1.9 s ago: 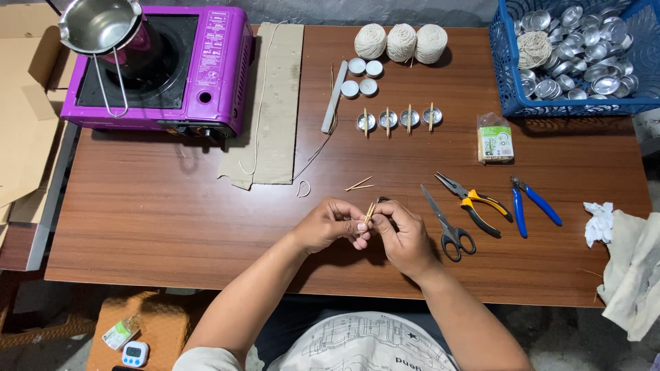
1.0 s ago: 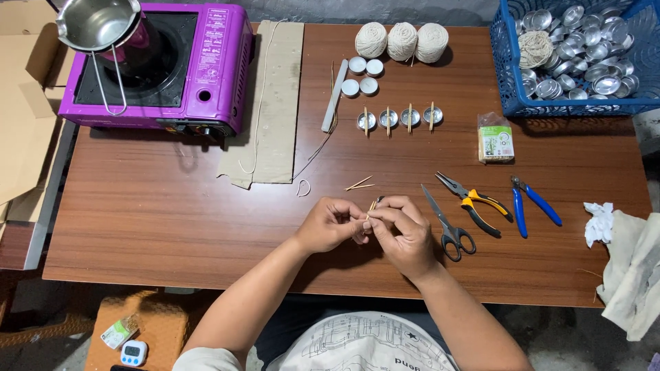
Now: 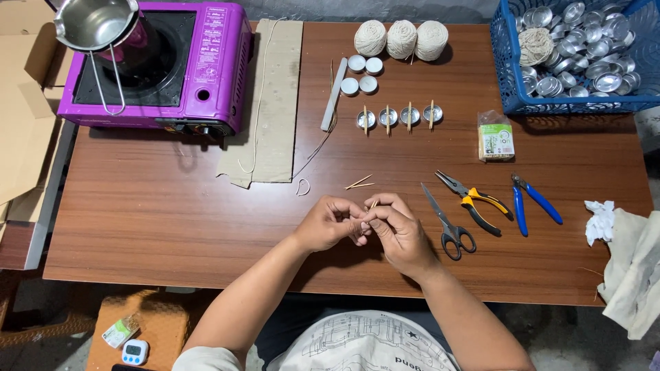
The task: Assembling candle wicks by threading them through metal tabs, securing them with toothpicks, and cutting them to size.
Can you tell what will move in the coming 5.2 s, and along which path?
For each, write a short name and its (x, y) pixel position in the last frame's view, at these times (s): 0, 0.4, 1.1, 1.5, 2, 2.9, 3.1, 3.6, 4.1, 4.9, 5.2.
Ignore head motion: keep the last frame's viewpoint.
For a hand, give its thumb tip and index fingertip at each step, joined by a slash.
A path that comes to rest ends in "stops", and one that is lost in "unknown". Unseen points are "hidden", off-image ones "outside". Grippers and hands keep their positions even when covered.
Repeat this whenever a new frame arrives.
toothpick bundle with wick: (371, 209) (369, 212) (364, 208) (357, 199) (363, 198) (372, 209) (372, 204) stops
left hand: (369, 225)/(370, 222) (369, 224)/(371, 218) (365, 218)/(366, 214) (359, 207)/(362, 205) (361, 205)/(364, 205) (370, 215)/(373, 215) (371, 209)/(372, 200) (360, 212)/(371, 202) (366, 208)/(372, 200) stops
right hand: (373, 216)/(363, 220) (376, 214)/(365, 196) (376, 214)/(372, 205) (400, 200)/(392, 187) (391, 192)/(375, 194) (368, 202)/(360, 200) (375, 196)/(366, 195) (377, 196)/(369, 194) (376, 197)/(367, 191) (376, 199)/(367, 200) (377, 200)/(368, 201)

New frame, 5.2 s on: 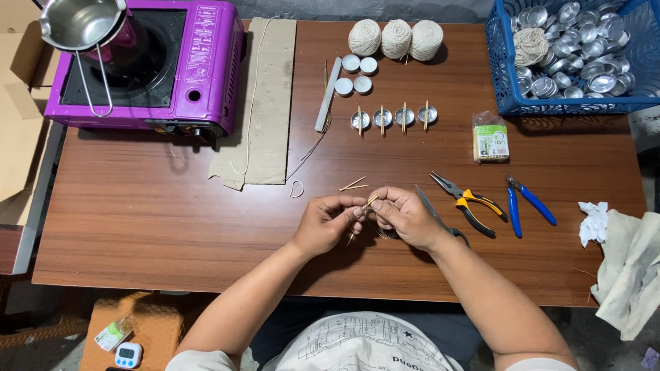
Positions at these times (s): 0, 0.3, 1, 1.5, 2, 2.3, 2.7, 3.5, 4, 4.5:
toothpick bundle with wick: (368, 204) (368, 204) (369, 204) (369, 203) (368, 204) (368, 204) (370, 213) (362, 201) (368, 215) (365, 228)
coil of thin wire: (388, 231) (388, 231) hidden hidden hidden hidden hidden hidden hidden (365, 231)
left hand: (360, 208)/(364, 199) (362, 208)/(366, 199) (363, 208)/(367, 200) (363, 208)/(368, 198) (363, 208)/(366, 198) (359, 207)/(365, 200) (364, 215)/(368, 210) (353, 203)/(359, 197) (358, 216)/(364, 211) (359, 229)/(361, 224)
right hand: (373, 202)/(365, 204) (372, 204)/(364, 199) (372, 207)/(368, 204) (373, 199)/(366, 200) (371, 203)/(365, 205) (375, 200)/(366, 207) (374, 205)/(372, 208) (368, 203)/(363, 205) (368, 209)/(365, 214) (367, 218)/(368, 222)

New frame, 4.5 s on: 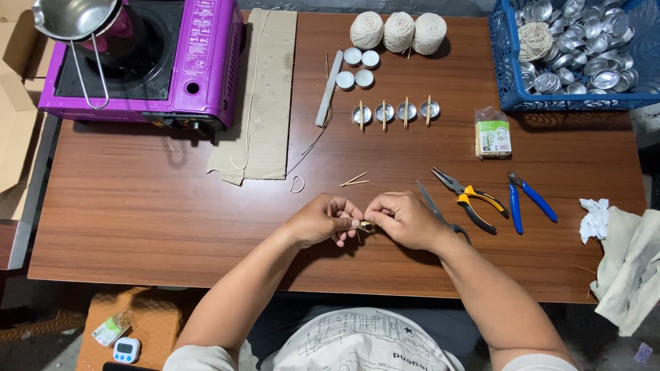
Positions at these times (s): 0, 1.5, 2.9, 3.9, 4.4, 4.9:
toothpick bundle with wick: (365, 224) (368, 214) (368, 211) (367, 203) (365, 205) (365, 210)
coil of thin wire: (369, 227) (369, 220) (369, 217) (365, 210) hidden hidden
left hand: (360, 224)/(362, 220) (357, 215)/(353, 206) (359, 214)/(360, 207) (363, 206)/(364, 207) (357, 209)/(355, 215) (356, 210)/(356, 219)
right hand: (368, 213)/(369, 217) (365, 216)/(361, 214) (367, 212)/(361, 210) (368, 203)/(367, 202) (368, 204)/(363, 206) (366, 210)/(359, 200)

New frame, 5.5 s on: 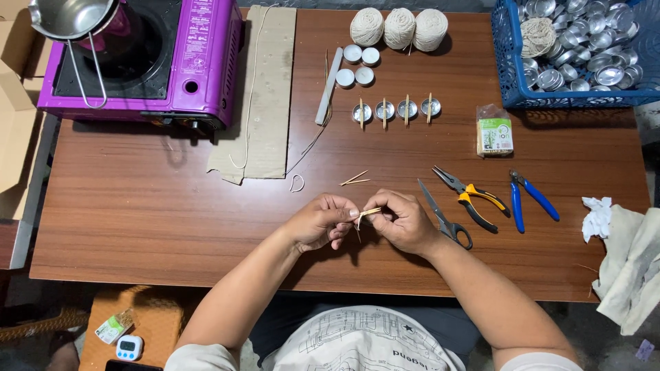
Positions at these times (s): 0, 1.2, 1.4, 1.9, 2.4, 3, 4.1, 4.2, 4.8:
toothpick bundle with wick: (368, 212) (370, 207) (369, 206) (371, 209) (374, 208) (375, 216) (360, 192) stops
coil of thin wire: hidden (367, 192) (367, 184) (368, 188) (373, 187) (384, 201) stops
blue-handled wire cutters: (526, 197) (526, 197) (526, 197) (526, 197) (526, 197) (521, 197) (379, 229) stops
left hand: (358, 213)/(357, 220) (358, 209)/(360, 209) (357, 208)/(359, 206) (360, 210)/(362, 208) (359, 210)/(360, 207) (361, 213)/(362, 210) (353, 194)/(357, 200) stops
right hand: (368, 213)/(365, 211) (375, 202)/(372, 197) (375, 209)/(373, 198) (369, 211)/(368, 207) (369, 210)/(371, 202) (510, 216)/(529, 186) (391, 233)/(366, 223) (392, 229)/(367, 218) (388, 226)/(364, 217)

